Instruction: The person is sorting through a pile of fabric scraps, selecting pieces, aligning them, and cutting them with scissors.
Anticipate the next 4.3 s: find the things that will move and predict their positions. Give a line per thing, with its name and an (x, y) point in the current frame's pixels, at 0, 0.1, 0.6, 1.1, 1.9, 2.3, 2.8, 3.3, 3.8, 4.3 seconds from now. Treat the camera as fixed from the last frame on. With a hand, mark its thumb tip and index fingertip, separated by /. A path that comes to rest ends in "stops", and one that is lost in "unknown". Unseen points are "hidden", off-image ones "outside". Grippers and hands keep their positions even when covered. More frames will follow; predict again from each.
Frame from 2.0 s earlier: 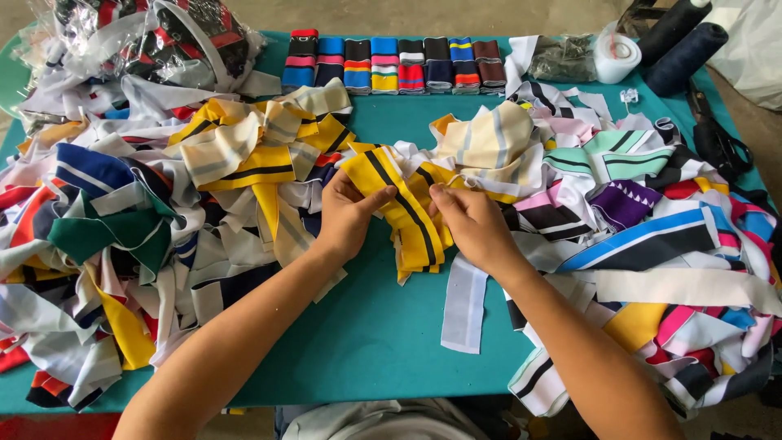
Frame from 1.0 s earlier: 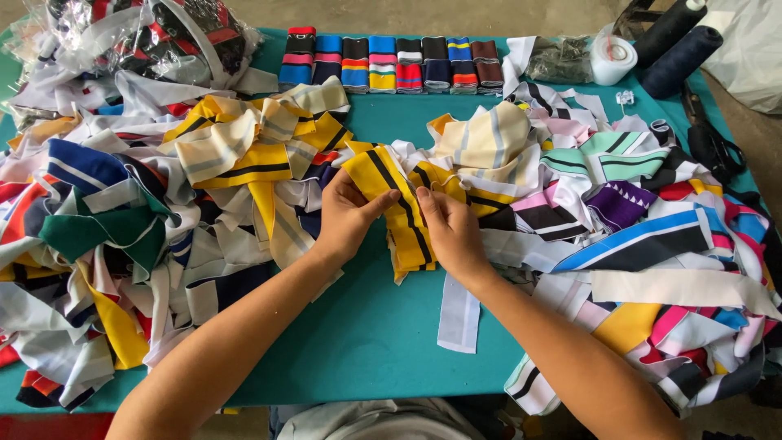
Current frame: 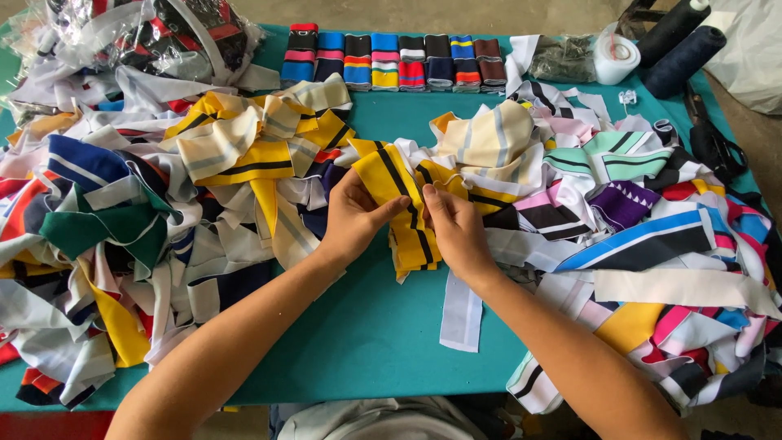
left hand: (410, 196)/(394, 173) (410, 198)/(394, 174) (412, 202)/(397, 178) (414, 206)/(399, 180) (422, 213)/(405, 182) (425, 215)/(407, 184) (427, 220)/(411, 185) (428, 223)/(413, 185) (432, 231)/(421, 188) (435, 237)/(426, 193)

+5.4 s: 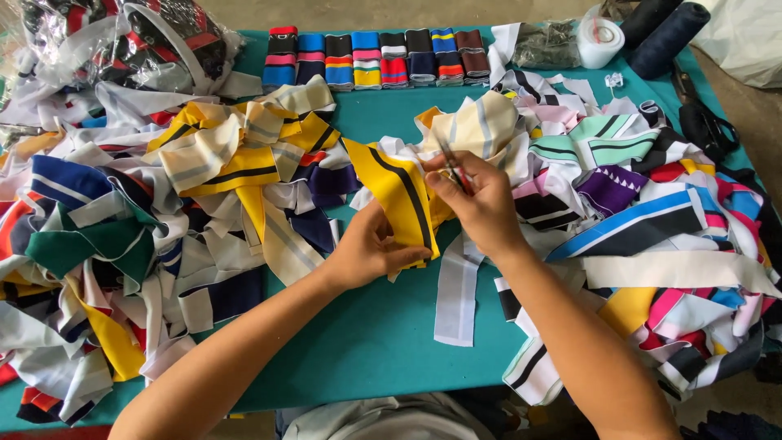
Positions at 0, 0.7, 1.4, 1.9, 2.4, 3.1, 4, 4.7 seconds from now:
yellow fabric strip with black stripe: (398, 198) (383, 182) (415, 160) (398, 194) (397, 203) (396, 202) (393, 199) (393, 196)
red-handled thread snips: (455, 171) (449, 186) (515, 151) (434, 180) (439, 153) (414, 190) stops
left hand: (428, 256)/(421, 214) (328, 136)/(339, 117) (301, 125)/(328, 132) (420, 199)/(417, 221) (402, 176)/(394, 161) (403, 185)/(386, 161) (399, 175)/(390, 162) (401, 178)/(388, 161)
right hand: (422, 173)/(423, 166) (403, 212)/(410, 212) (451, 183)/(474, 195) (404, 188)/(403, 188) (436, 159)/(425, 170) (428, 179)/(415, 218) (422, 177)/(410, 214) (420, 179)/(408, 215)

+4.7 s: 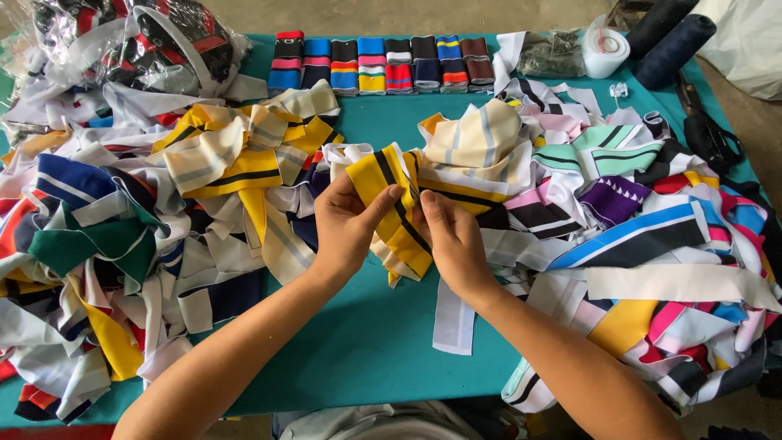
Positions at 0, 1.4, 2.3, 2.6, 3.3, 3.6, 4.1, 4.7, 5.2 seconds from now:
left hand: (402, 187)/(390, 171) (413, 200)/(399, 177) (412, 203)/(397, 176) (410, 200)/(394, 171) (417, 210)/(402, 182) (418, 210)/(403, 181) (420, 213)/(407, 183) (429, 224)/(416, 186) (430, 230)/(415, 186)
right hand: (421, 189)/(409, 224) (435, 178)/(415, 222) (431, 189)/(412, 219) (435, 182)/(413, 218) (428, 186)/(418, 230) (435, 189)/(423, 230) (432, 187)/(421, 229) (433, 182)/(422, 225) (437, 174)/(421, 218)

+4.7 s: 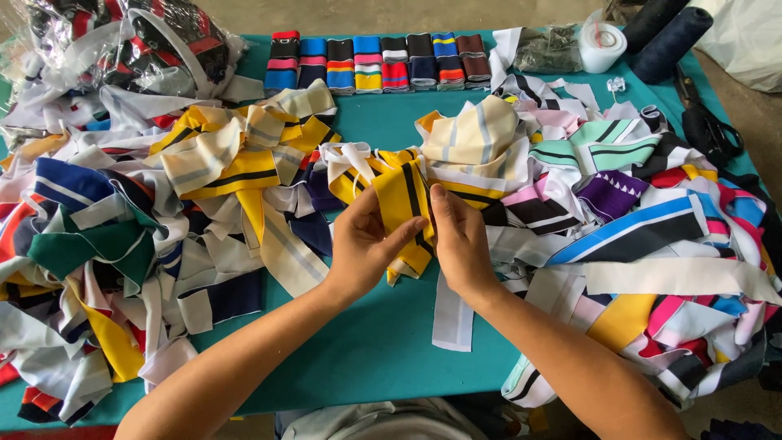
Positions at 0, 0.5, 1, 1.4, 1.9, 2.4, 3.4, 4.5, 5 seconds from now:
yellow fabric strip with black stripe: (401, 204) (403, 203) (404, 204) (396, 197) (407, 205) (405, 201) (392, 191) (379, 175) (384, 176)
red-handled thread snips: hidden hidden hidden (430, 188) (449, 168) (450, 171) (439, 178) (437, 171) (421, 179)
left hand: (425, 222)/(412, 185) (427, 228)/(411, 185) (428, 231)/(412, 182) (417, 213)/(393, 164) (434, 239)/(415, 179) (389, 151)/(404, 116) (373, 165)/(376, 203) (394, 169)/(380, 147) (401, 174)/(386, 149)
right hand: (429, 180)/(419, 224) (432, 172)/(418, 216) (438, 174)/(427, 218) (436, 171)/(424, 216) (428, 177)/(429, 186) (433, 187)/(434, 192) (418, 182)/(423, 197) (455, 170)/(429, 197) (433, 171)/(422, 216)

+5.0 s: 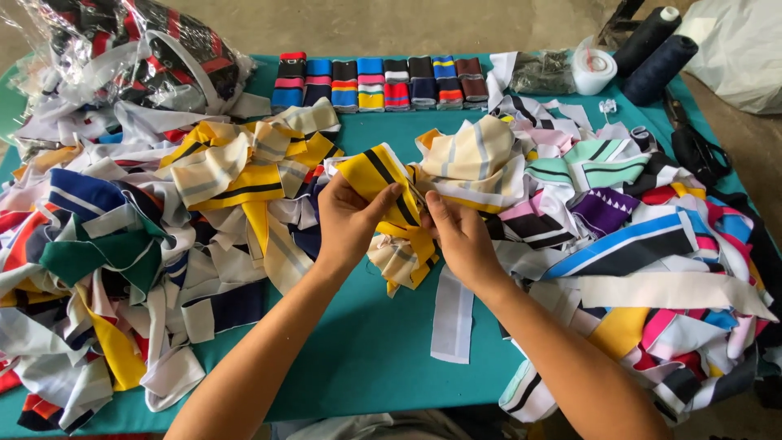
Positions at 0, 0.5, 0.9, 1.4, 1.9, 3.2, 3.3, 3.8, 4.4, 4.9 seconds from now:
yellow fabric strip with black stripe: (385, 189) (388, 190) (389, 188) (392, 189) (393, 190) (402, 197) (402, 197) (403, 194) (403, 198) (406, 200)
left hand: (401, 188)/(387, 164) (405, 190)/(391, 169) (406, 192)/(392, 169) (412, 197)/(397, 174) (416, 200)/(401, 175) (429, 214)/(415, 187) (430, 216)/(418, 186) (426, 213)/(410, 181) (429, 220)/(415, 184) (434, 224)/(420, 187)
right hand: (431, 186)/(420, 229) (430, 189)/(427, 229) (431, 190)/(427, 230) (430, 189)/(429, 232) (434, 192)/(432, 234) (438, 185)/(435, 231) (438, 187)/(434, 230) (440, 184)/(430, 235) (440, 190)/(436, 234) (444, 184)/(437, 229)

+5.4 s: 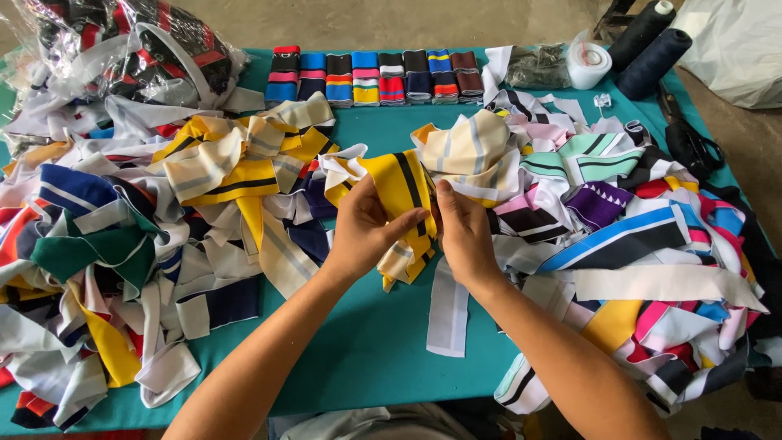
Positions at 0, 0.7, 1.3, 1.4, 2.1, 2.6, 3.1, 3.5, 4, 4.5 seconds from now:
yellow fabric strip with black stripe: (401, 191) (402, 192) (404, 193) (403, 192) (406, 195) (409, 197) (408, 197) (406, 200) (406, 215) (392, 200)
red-handled thread snips: (431, 186) (434, 187) (434, 187) (434, 186) (437, 187) (439, 187) (474, 171) (448, 189) (438, 193) (452, 170)
left hand: (425, 214)/(413, 179) (427, 220)/(416, 179) (427, 221)/(416, 178) (428, 219)/(416, 178) (433, 226)/(420, 185) (433, 230)/(421, 192) (433, 232)/(426, 195) (418, 208)/(414, 182) (400, 178)/(409, 195) (381, 168)/(380, 160)
right hand: (436, 178)/(423, 220) (438, 173)/(424, 217) (443, 182)/(434, 221) (442, 181)/(434, 221) (447, 181)/(439, 221) (448, 178)/(438, 218) (449, 160)/(439, 179) (408, 198)/(430, 221) (412, 200)/(425, 219) (461, 162)/(429, 174)

